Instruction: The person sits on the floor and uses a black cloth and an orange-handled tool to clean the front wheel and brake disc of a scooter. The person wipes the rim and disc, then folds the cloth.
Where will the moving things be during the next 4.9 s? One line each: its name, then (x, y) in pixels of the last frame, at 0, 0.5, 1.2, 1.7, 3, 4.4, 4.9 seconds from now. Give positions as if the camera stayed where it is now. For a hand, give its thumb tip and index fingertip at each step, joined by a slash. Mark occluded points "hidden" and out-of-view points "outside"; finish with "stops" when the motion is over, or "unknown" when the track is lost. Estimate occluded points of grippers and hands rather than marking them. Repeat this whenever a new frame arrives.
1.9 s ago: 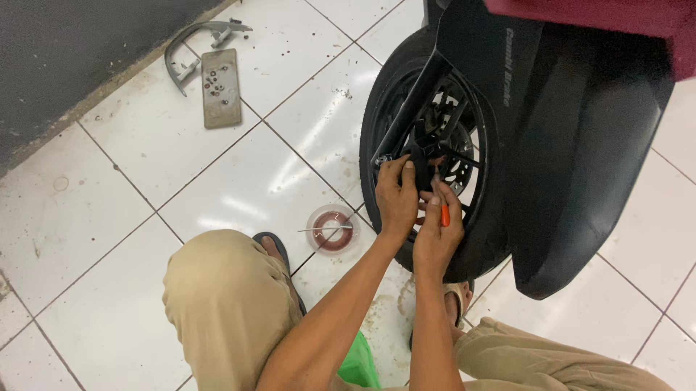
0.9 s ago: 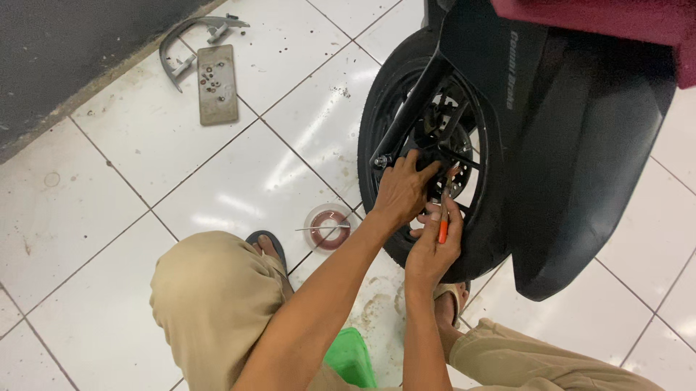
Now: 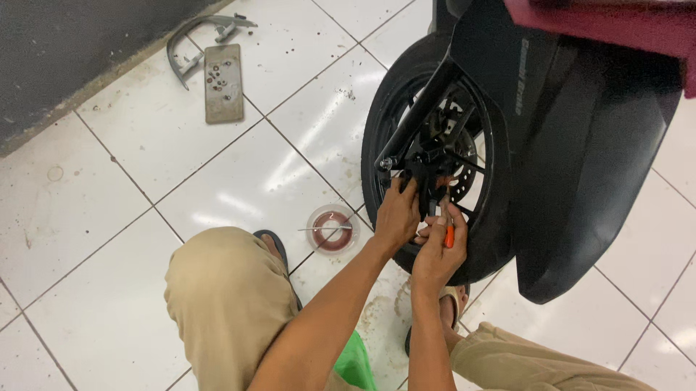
black cloth: (414, 178) (402, 181) (400, 204) (396, 205) (410, 174) (406, 198) (387, 216)
orange-handled brush: (446, 212) (446, 212) (427, 192) (426, 188) (445, 199) (437, 209) (426, 214)
left hand: (415, 194)/(419, 178) (406, 189)/(407, 178) (389, 191)/(394, 192) (391, 192)/(392, 195) (412, 164)/(402, 173) (407, 206)/(398, 192) (389, 221)/(383, 211)
right hand: (443, 220)/(450, 208) (443, 221)/(450, 208) (428, 197)/(428, 188) (428, 193)/(427, 182) (447, 210)/(451, 197) (441, 218)/(443, 206) (432, 219)/(431, 209)

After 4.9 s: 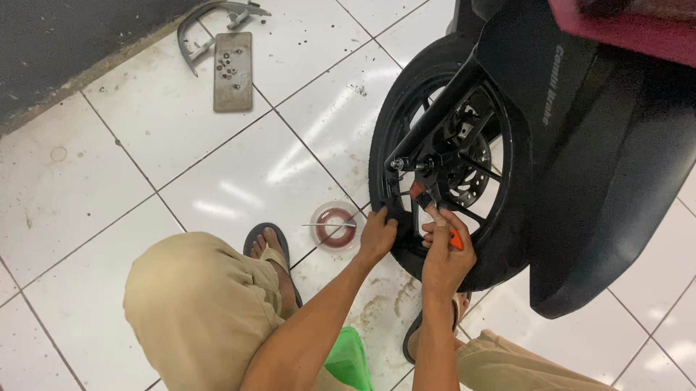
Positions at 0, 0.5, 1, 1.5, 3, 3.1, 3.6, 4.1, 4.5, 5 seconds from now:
black cloth: (393, 214) (381, 228) (404, 261) (377, 264) (360, 237) stops
orange-handled brush: (436, 215) (431, 221) (439, 206) (377, 214) (393, 214) (391, 208) (388, 205) (385, 168) (379, 169) (394, 215)
left hand: (394, 219)/(388, 208) (423, 210)/(416, 203) (442, 210)/(434, 219) (353, 236)/(359, 241) (350, 223)/(348, 219) (349, 225)/(348, 222) (359, 225)/(358, 223) (357, 218)/(358, 218) stops
right hand: (443, 221)/(442, 211) (437, 222)/(434, 216) (445, 205)/(438, 200) (381, 210)/(377, 210) (386, 214)/(388, 206) (385, 210)/(387, 201) (382, 208)/(383, 201) (379, 173)/(381, 164) (371, 177)/(373, 170) (389, 218)/(392, 214)

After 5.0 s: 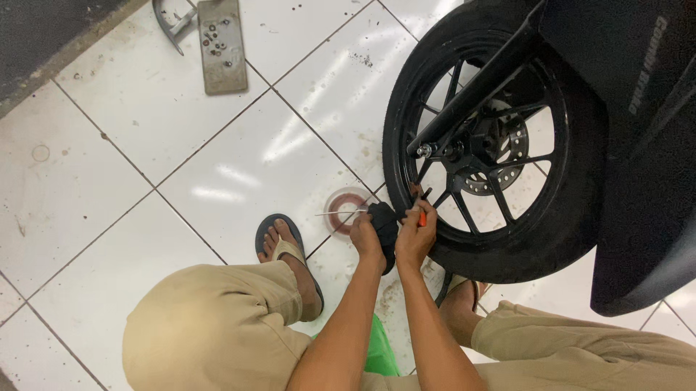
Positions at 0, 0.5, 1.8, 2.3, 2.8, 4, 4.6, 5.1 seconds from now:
black cloth: (384, 229) (383, 232) (389, 218) (391, 221) (393, 223) (382, 212) (373, 203) (373, 206)
orange-handled brush: (420, 206) (428, 190) (427, 211) (428, 206) (429, 209) (428, 212) (406, 152) (398, 151)
left hand: (375, 212)/(372, 210) (377, 211)/(372, 208) (383, 200)/(378, 193) (387, 203)/(381, 196) (389, 204)/(387, 199) (366, 191)/(363, 186) (359, 184)/(355, 180) (358, 183)/(357, 182)
right hand: (415, 210)/(418, 205) (426, 197)/(430, 187) (418, 214)/(420, 213) (417, 211)/(422, 205) (421, 211)/(424, 205) (426, 215)/(425, 205) (400, 155)/(405, 149) (392, 157)/(392, 153)

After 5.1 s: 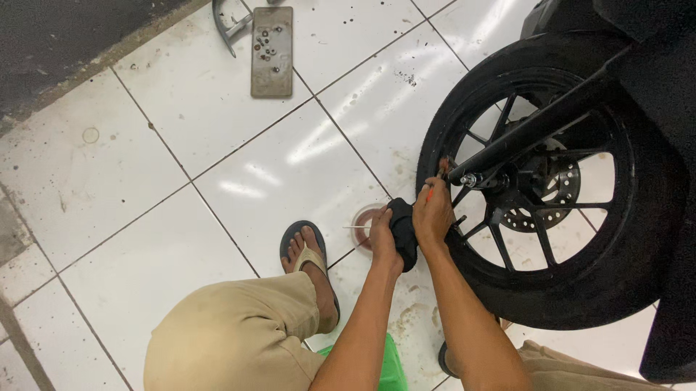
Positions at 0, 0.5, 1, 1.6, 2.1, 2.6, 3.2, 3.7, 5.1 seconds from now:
black cloth: (403, 230) (405, 227) (449, 232) (453, 240) (454, 245) (454, 244) (453, 243) (438, 221) (445, 229)
orange-handled brush: (436, 179) (442, 221) (480, 265) (488, 265) (497, 266) (493, 263) (486, 263) (481, 260) (482, 257)
left hand: (392, 206)/(389, 204) (396, 211)/(390, 200) (451, 234)/(458, 222) (457, 245)/(464, 241) (439, 211)/(438, 202) (453, 214)/(447, 206) (447, 216)/(450, 202) (434, 171)/(448, 163) (443, 205)/(447, 184)
right hand: (430, 184)/(429, 179) (437, 223)/(434, 222) (478, 273)/(472, 265) (487, 274)/(480, 267) (494, 275)/(488, 268) (492, 272)/(485, 265) (485, 269)/(478, 263) (480, 270)/(474, 263) (481, 265)/(477, 259)

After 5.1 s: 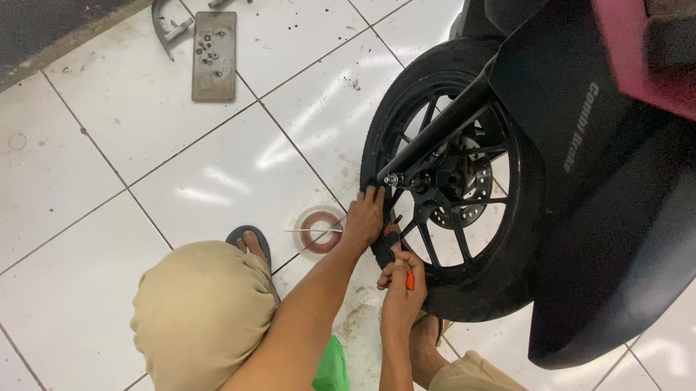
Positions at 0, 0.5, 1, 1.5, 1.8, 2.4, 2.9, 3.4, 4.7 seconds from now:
black cloth: (381, 230) (387, 244) (387, 239) (391, 228) (365, 201) (369, 186) (369, 189) (366, 165) (426, 139)
orange-handled brush: (400, 255) (407, 257) (410, 261) (433, 239) (414, 209) (412, 210) (406, 208) (424, 191) (443, 220)
left hand: (379, 207)/(381, 186) (382, 227)/(379, 207) (382, 223)/(379, 208) (384, 217)/(386, 220) (360, 192)/(363, 191) (359, 180)/(355, 172) (361, 181)/(357, 167) (358, 172)/(352, 155) (430, 140)/(426, 114)
right hand: (399, 263)/(397, 257) (409, 266)/(407, 258) (412, 267)/(415, 259) (437, 248)/(437, 231) (404, 221)/(411, 201) (404, 220)/(408, 205) (401, 215)/(401, 206) (420, 197)/(423, 186) (442, 224)/(442, 212)

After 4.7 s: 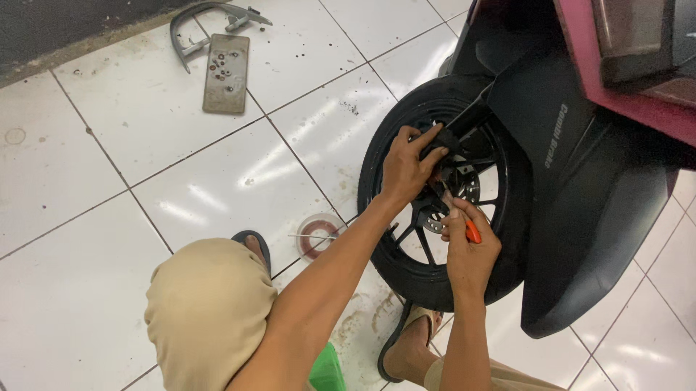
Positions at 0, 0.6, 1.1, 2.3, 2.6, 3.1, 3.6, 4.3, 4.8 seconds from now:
black cloth: (438, 144) (407, 175) (406, 169) (400, 213) (386, 213) (376, 203) (375, 199) (397, 174) (399, 172)
orange-handled brush: (455, 207) (449, 209) (456, 210) (441, 211) (425, 214) (403, 214) (404, 213) (434, 206) (473, 173)
left hand: (443, 145)/(438, 125) (407, 178)/(410, 155) (404, 180)/(409, 156) (386, 173)/(392, 183) (375, 182)/(377, 193) (373, 189)/(377, 196) (365, 183)/(371, 191) (399, 177)/(390, 171) (400, 175)/(392, 170)
right hand: (454, 210)/(454, 202) (452, 213)/(451, 205) (456, 213)/(457, 206) (444, 213)/(444, 206) (428, 219)/(429, 211) (403, 217)/(404, 210) (402, 221)/(403, 213) (434, 208)/(434, 198) (466, 183)/(473, 171)

